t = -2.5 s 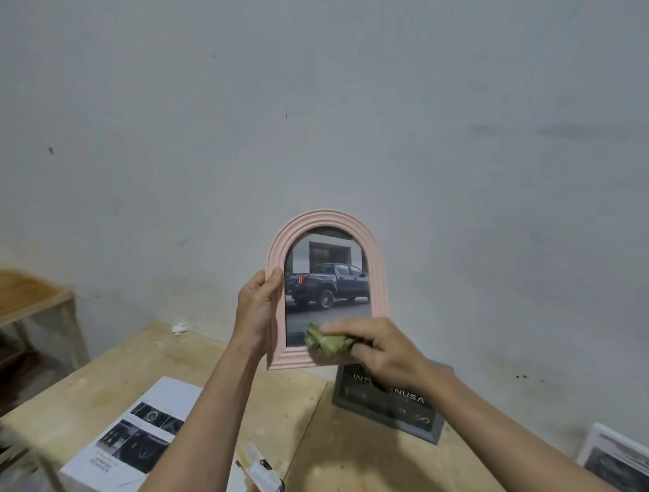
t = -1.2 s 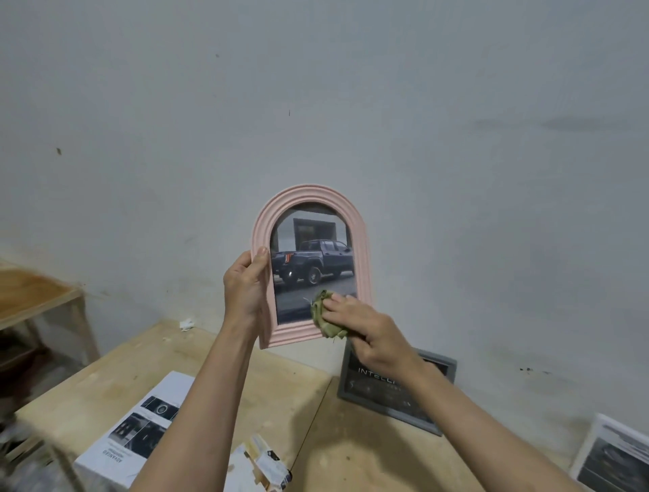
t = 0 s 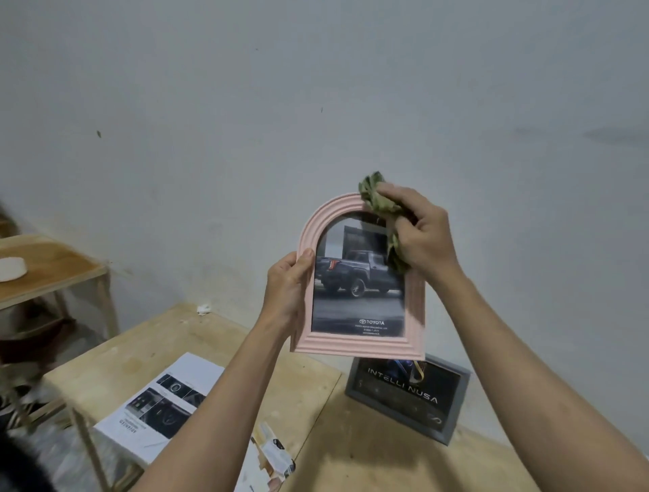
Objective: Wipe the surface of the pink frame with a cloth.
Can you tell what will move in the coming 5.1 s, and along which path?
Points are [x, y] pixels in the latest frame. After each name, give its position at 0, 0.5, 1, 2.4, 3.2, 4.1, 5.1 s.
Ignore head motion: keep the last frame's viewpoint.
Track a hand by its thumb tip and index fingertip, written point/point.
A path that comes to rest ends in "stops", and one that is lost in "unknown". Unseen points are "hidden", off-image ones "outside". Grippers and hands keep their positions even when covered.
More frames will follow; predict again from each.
pink arched picture frame: [360, 278] [337, 269] [350, 273] [322, 308] [331, 284] [266, 278] [252, 344]
green cloth: [382, 208] [345, 300] [326, 280] [339, 269] [336, 325] [251, 307] [311, 371]
left hand: [310, 250]/[322, 262] [288, 246]/[298, 264] [295, 246]/[311, 257] [288, 265]/[292, 279] [290, 256]/[297, 267] [229, 260]/[235, 265] [228, 324]/[232, 330]
right hand: [395, 225]/[374, 196] [355, 291]/[328, 272] [333, 307]/[305, 284] [344, 269]/[325, 247] [333, 344]/[317, 313] [257, 311]/[240, 295] [298, 368]/[300, 362]

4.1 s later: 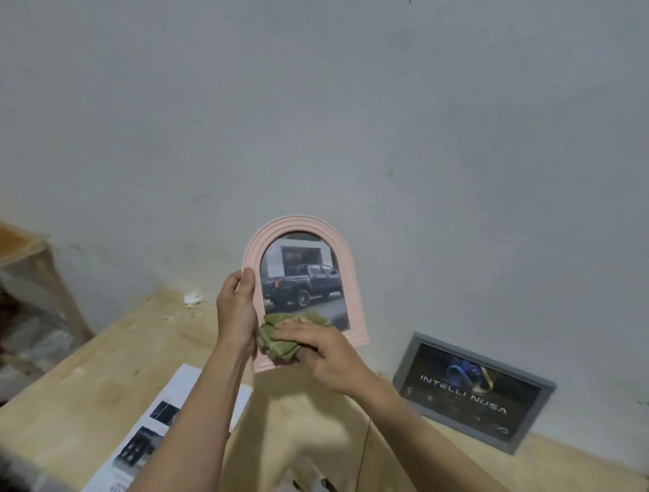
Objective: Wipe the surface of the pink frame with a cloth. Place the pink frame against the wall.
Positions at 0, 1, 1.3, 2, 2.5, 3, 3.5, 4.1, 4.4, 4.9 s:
pink arched picture frame: [303, 291] [277, 366] [287, 369] [397, 404] [570, 439] [600, 450] [585, 446] [606, 447] stops
green cloth: [286, 335] [339, 371] [338, 366] [341, 370] stops
left hand: [248, 270]/[258, 278] [244, 343]/[250, 351] [254, 345]/[259, 355] [360, 387]/[362, 386] [545, 416]/[543, 411] [583, 431]/[583, 427] [571, 427]/[564, 422] [600, 447]/[589, 448] outside outside
right hand: [303, 351]/[275, 329] [331, 377]/[328, 365] [332, 367]/[332, 351] [453, 427]/[446, 420] outside outside [647, 466]/[648, 471] outside outside outside

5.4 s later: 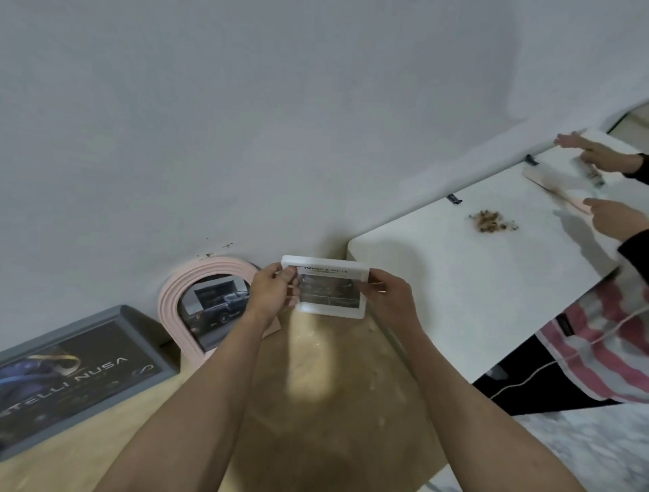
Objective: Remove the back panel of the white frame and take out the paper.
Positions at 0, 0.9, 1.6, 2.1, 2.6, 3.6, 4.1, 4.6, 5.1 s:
white picture frame: [327, 287] outside outside outside outside outside outside outside outside
left hand: [290, 271]/[298, 277] outside outside outside outside outside outside outside outside
right hand: [360, 282]/[357, 275] outside outside outside outside outside outside outside outside

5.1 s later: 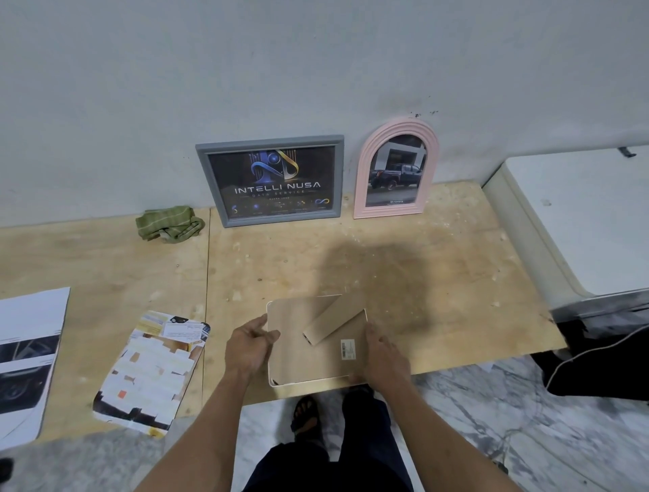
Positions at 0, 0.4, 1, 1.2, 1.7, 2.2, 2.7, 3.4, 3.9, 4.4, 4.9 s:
brown back panel with stand: [317, 340] [317, 339] [312, 339] [310, 340] [307, 338] [302, 338] [292, 334] [380, 317] [453, 321] stops
dark printed photo paper: hidden hidden hidden hidden hidden hidden [341, 329] [341, 329] [341, 329] [341, 329] [323, 329]
left hand: [280, 334]/[271, 319] [278, 338]/[274, 340] [267, 340]/[268, 333] [263, 344]/[264, 337] [257, 343]/[258, 335] [252, 343]/[256, 336] [242, 343]/[245, 337] [327, 311]/[329, 307] [403, 324]/[408, 320] [369, 304]/[369, 303] [288, 333]/[279, 329]
right hand: [349, 374]/[372, 318] [351, 375]/[372, 320] [349, 373]/[370, 319] [350, 374]/[370, 318] [349, 371]/[362, 324] [349, 369]/[359, 328] [358, 386]/[368, 347] [435, 326]/[428, 320] [514, 330]/[501, 323] [477, 306]/[467, 300] [366, 326]/[364, 319]

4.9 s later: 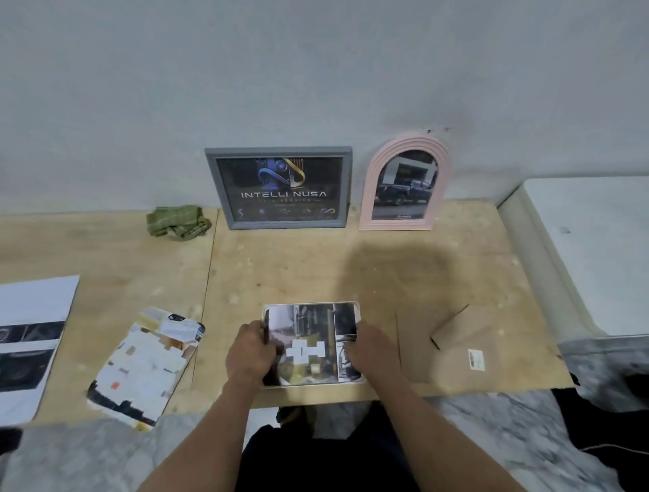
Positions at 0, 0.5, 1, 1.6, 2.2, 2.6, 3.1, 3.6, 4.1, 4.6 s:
white picture frame: [312, 344] [322, 342] [325, 341] [328, 342] [334, 339] [334, 340] [337, 352] stops
dark printed photo paper: [311, 344] [312, 340] [324, 338] [327, 343] [328, 339] [327, 336] [331, 339] [336, 341] stops
left hand: [279, 343]/[271, 337] [285, 342]/[275, 331] [301, 329]/[283, 326] [311, 327]/[286, 332] [312, 350]/[286, 326] [316, 332]/[297, 335] [316, 330]/[292, 325] [319, 335]/[291, 327] [321, 343]/[289, 333] [318, 348]/[282, 329]
right hand: [358, 343]/[357, 336] [342, 337]/[363, 332] [338, 342]/[348, 342] [345, 343]/[359, 333] [340, 352]/[361, 313] [332, 348]/[356, 312] [318, 339]/[344, 317] [332, 342]/[361, 314] [327, 345]/[362, 308] [343, 332]/[359, 297]

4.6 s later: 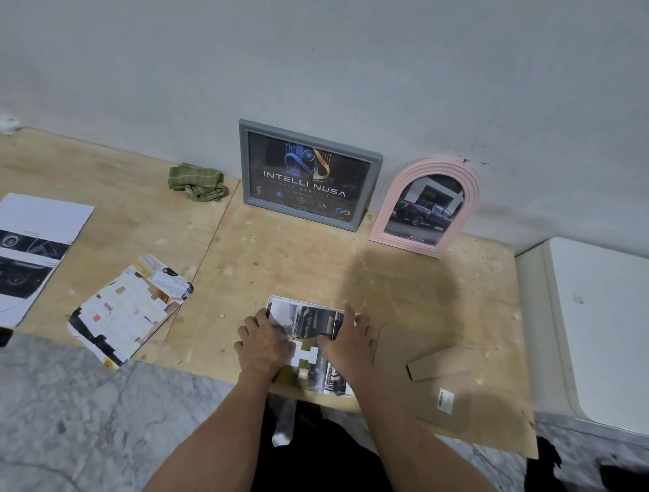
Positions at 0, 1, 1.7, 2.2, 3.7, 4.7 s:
dark printed photo paper: [307, 345] [308, 333] [222, 284] [54, 265] [12, 269] [12, 269]
white paper with colored patches: [130, 310] [130, 310] [130, 310] [130, 310] [126, 319] [306, 334]
left hand: [293, 342]/[263, 313] [277, 321]/[273, 321] [167, 304]/[167, 305] outside [95, 351]/[94, 359] [258, 323]/[258, 327]
right hand: [320, 335]/[347, 305] [325, 308]/[329, 305] [260, 276]/[263, 276] [78, 235]/[76, 233] [159, 311]/[171, 306] [351, 354]/[349, 357]

